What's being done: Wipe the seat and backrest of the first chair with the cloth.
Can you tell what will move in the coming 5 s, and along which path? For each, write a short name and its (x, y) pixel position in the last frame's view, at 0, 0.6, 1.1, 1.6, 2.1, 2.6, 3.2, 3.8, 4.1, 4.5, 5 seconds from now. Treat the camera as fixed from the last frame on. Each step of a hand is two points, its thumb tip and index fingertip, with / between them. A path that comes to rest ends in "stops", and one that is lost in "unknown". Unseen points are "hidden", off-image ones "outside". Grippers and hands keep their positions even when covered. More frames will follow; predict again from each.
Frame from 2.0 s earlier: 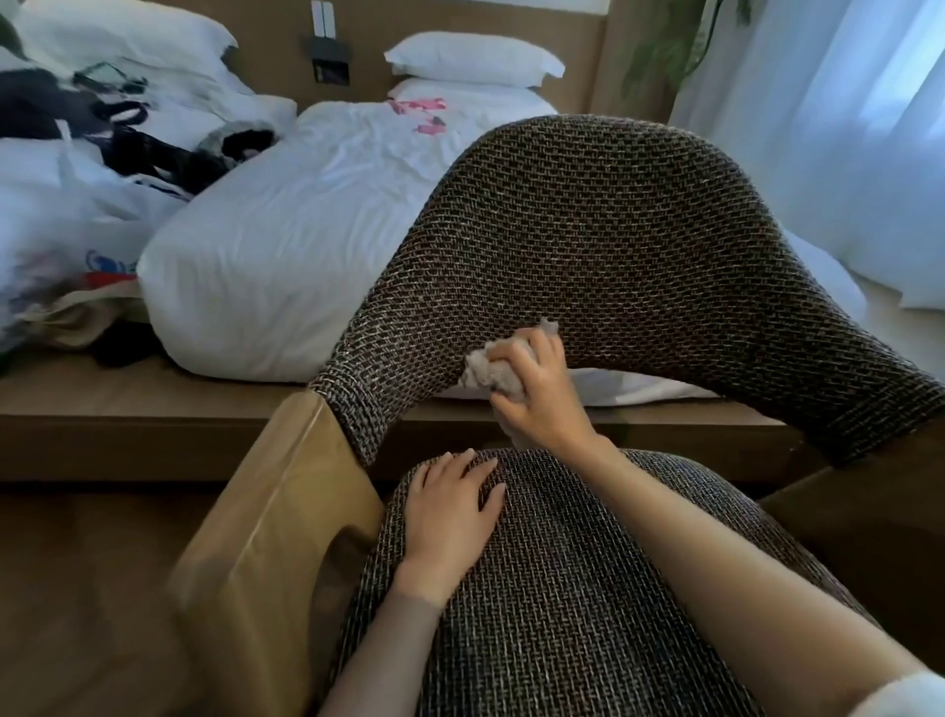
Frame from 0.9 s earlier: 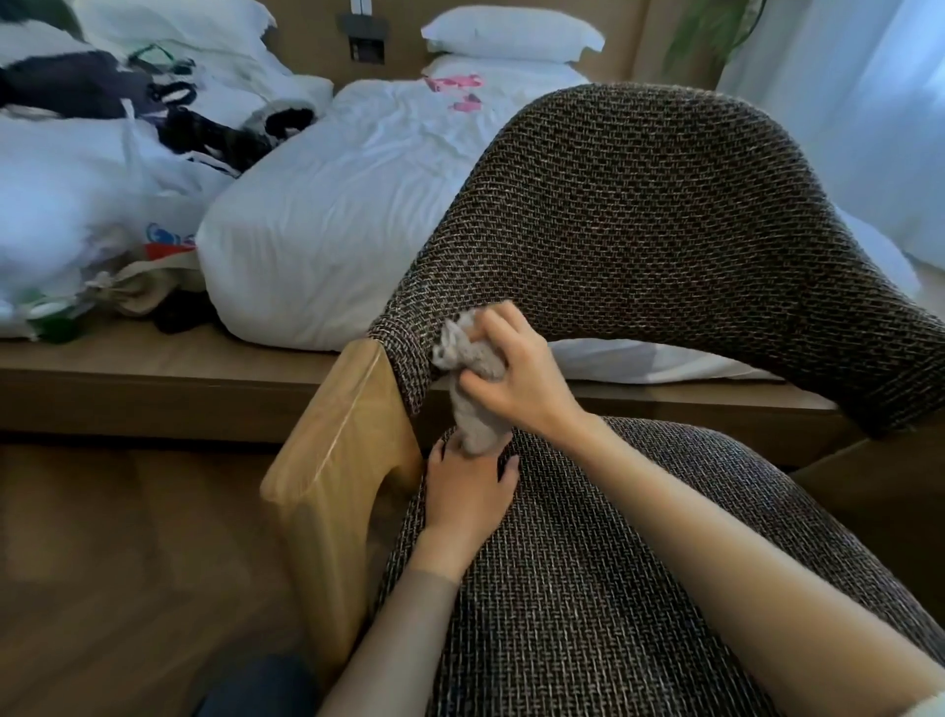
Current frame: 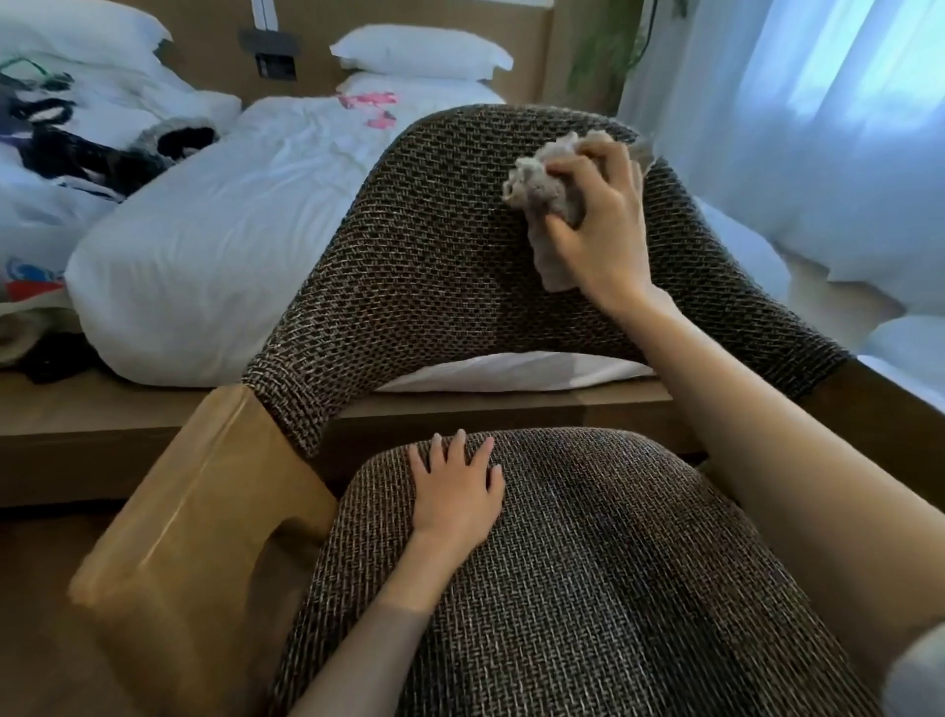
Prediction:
grey fluffy cloth: (554, 200) (558, 306) (574, 349) (621, 313) (674, 357) (758, 348) (847, 395) outside (876, 565) (919, 545) (598, 470)
left hand: (499, 462)/(487, 431) (519, 452)/(519, 427) (523, 451)/(519, 432) (523, 452)/(520, 430) (520, 454)/(517, 432) (522, 469)/(521, 436) (528, 505)/(522, 462) (642, 586)/(639, 530) (641, 591)/(639, 534) (625, 594)/(624, 543) (464, 590)/(478, 543)
right hand: (546, 209)/(549, 169) (556, 332)/(549, 297) (567, 374)/(558, 345) (611, 336)/(606, 314) (644, 382)/(649, 371) (725, 389)/(735, 364) (816, 417)/(820, 384) (918, 436)/(912, 407) (830, 593)/(829, 574) (864, 545)/(866, 520) (594, 442)/(595, 395)

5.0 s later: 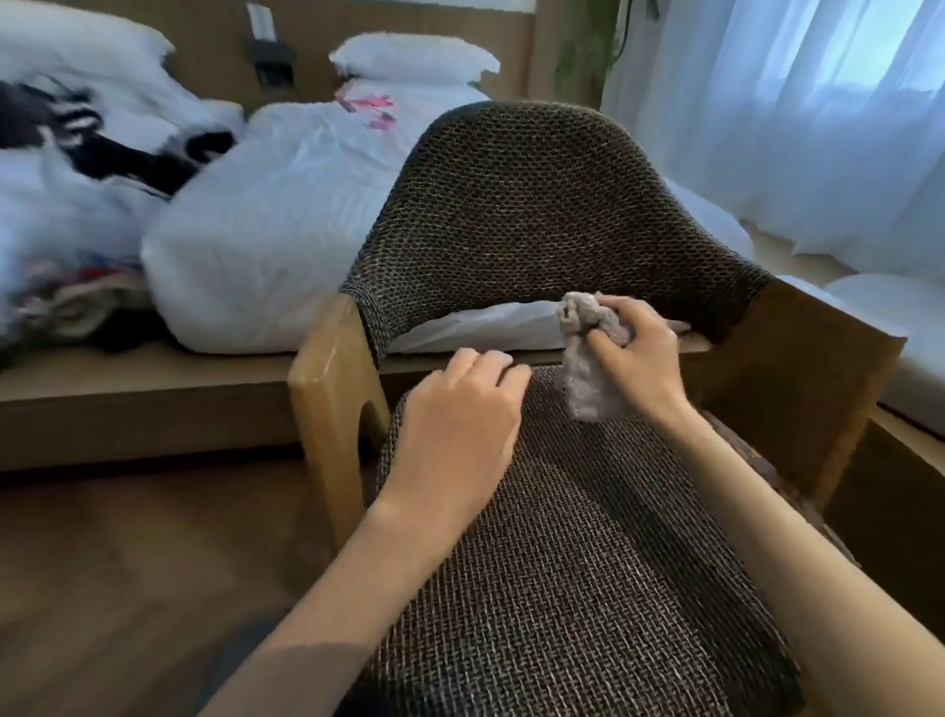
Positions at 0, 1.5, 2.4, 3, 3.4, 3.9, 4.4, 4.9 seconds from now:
grey fluffy cloth: (591, 355) (365, 522) (471, 481) (498, 470) (655, 151) (619, 36) (537, 105) (262, 158)
left hand: (508, 406)/(514, 380) (297, 410)/(291, 349) (342, 390)/(287, 353) (335, 404)/(302, 377) (167, 17)/(212, 31) (375, 4)/(375, 16) (429, 72)/(457, 80) (318, 149)/(375, 158)
right hand: (588, 332)/(587, 304) (365, 476)/(370, 468) (452, 445)/(466, 435) (465, 425)/(478, 422) (596, 108)/(585, 132) (583, 11)/(577, 33) (537, 85)/(546, 104) (330, 138)/(365, 171)

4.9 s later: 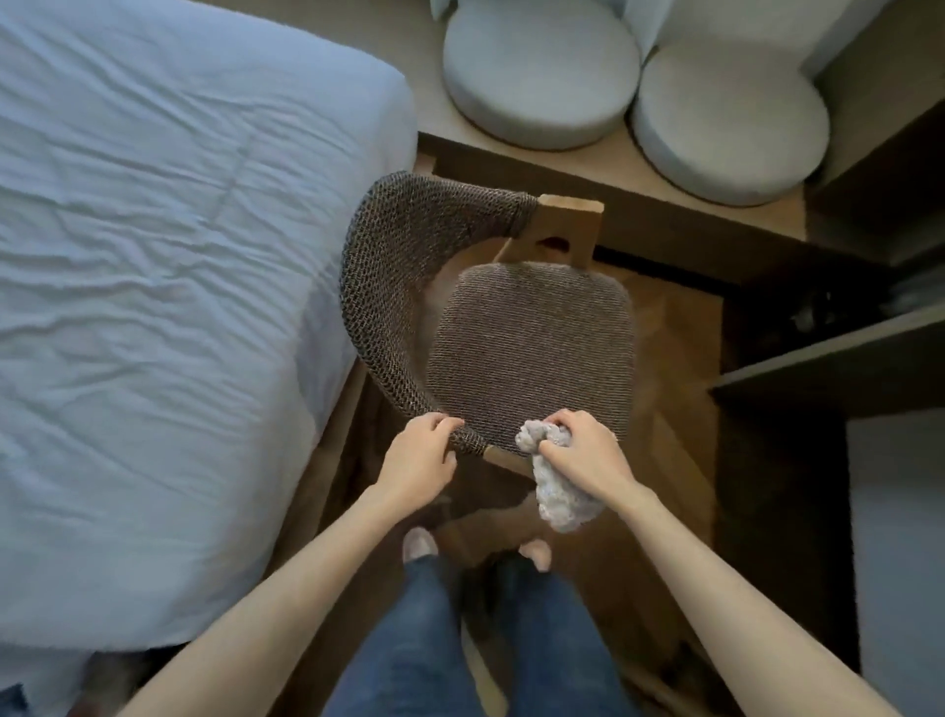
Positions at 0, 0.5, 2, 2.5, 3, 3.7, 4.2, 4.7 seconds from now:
grey fluffy cloth: (557, 476) (520, 494) (523, 486) (519, 494) (518, 490) (525, 482) stops
left hand: (455, 444)/(461, 409) (476, 468)/(486, 439) (482, 481)/(479, 462) (474, 476)/(467, 462) (474, 461)/(465, 438) (471, 454)/(449, 431) (462, 457)/(448, 436) (461, 458)/(445, 437)
right hand: (542, 442)/(539, 428) (508, 486)/(517, 454) (508, 479)/(531, 471) (514, 489)/(547, 482) (523, 487)/(564, 487) (527, 479)/(558, 471) (546, 472)/(546, 469) (526, 479)/(556, 475)

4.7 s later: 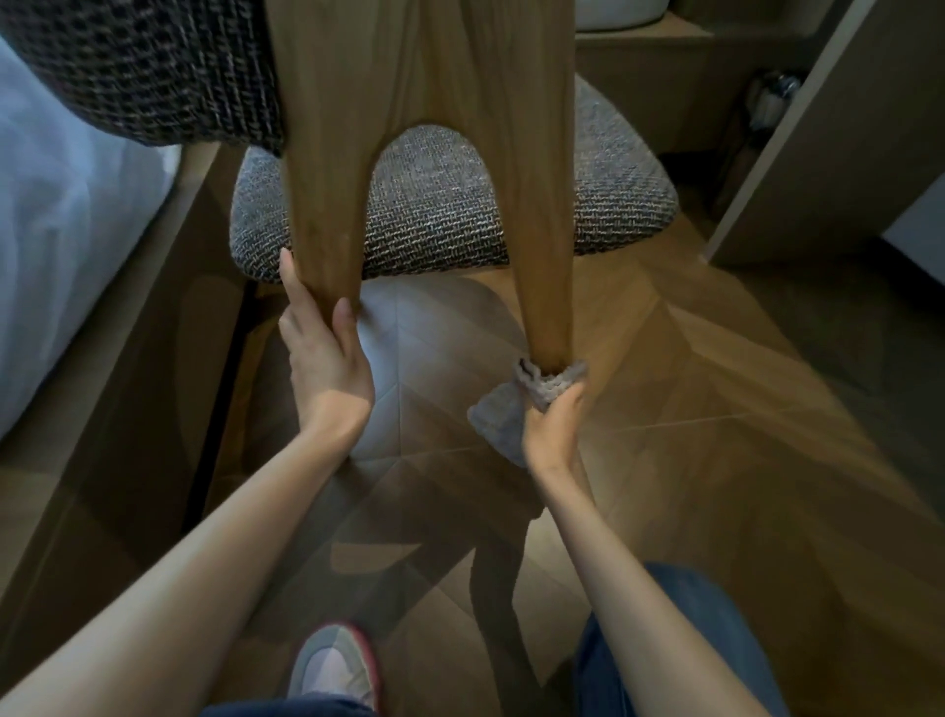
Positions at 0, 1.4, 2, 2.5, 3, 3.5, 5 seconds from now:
grey fluffy cloth: (521, 405) (590, 260) (629, 224) (661, 200) (467, 289) (391, 274) (283, 278)
left hand: (336, 292)/(273, 243) (459, 326)/(429, 217) (471, 317)/(454, 224) (469, 311)/(454, 225) (356, 307)/(340, 280) (308, 299)/(291, 198) (272, 270)/(251, 207)
right hand: (528, 396)/(576, 364) (614, 233)/(638, 199) (594, 221)/(681, 183) (663, 192)/(692, 152) (452, 322)/(489, 248) (375, 305)/(393, 233) (329, 227)/(332, 215)

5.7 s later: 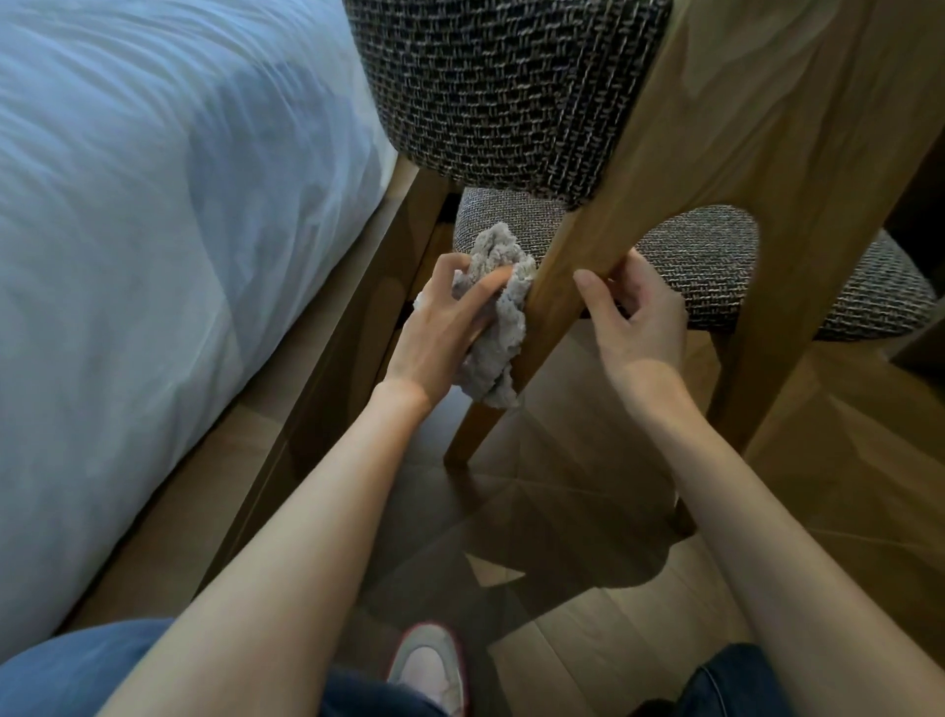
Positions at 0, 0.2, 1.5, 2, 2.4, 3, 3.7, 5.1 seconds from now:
grey fluffy cloth: (496, 313) (487, 309) (538, 366) (563, 394) (559, 377) (557, 323) (489, 422) (545, 349)
left hand: (494, 311)/(507, 269) (480, 318)/(488, 270) (546, 262)/(522, 233) (544, 344)/(537, 325) (499, 266)/(494, 259) (561, 291)/(546, 266) (487, 410)/(489, 386) (529, 323)/(518, 313)
right hand: (579, 266)/(580, 252) (581, 267)/(583, 252) (617, 288)/(610, 260) (659, 323)/(641, 327) (689, 288)/(665, 293) (585, 295)/(598, 280) (497, 415)/(492, 405) (564, 345)/(558, 345)

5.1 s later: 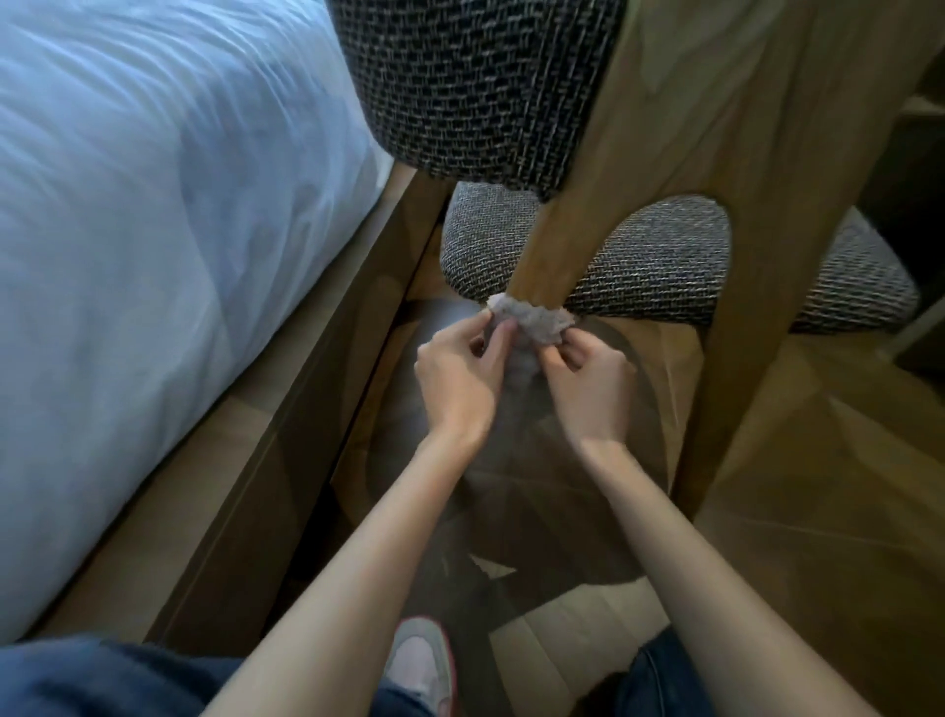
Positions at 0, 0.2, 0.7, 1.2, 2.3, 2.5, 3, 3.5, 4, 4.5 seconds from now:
grey fluffy cloth: (524, 343) (538, 339) (525, 336) (476, 421) (502, 388) (530, 343) (569, 300) (582, 154) (582, 182) (380, 54)
left hand: (508, 317)/(498, 308) (527, 272)/(506, 253) (512, 332)/(487, 304) (471, 411)/(474, 386) (491, 368)/(492, 354) (515, 301)/(518, 296) (537, 238)/(534, 248) outside (564, 138)/(541, 47) (367, 113)/outside
right hand: (544, 340)/(539, 340) (578, 293)/(583, 283) (552, 317)/(564, 307) (485, 417)/(481, 404) (513, 366)/(511, 370) (548, 309)/(547, 330) (598, 246)/(602, 257) outside outside outside

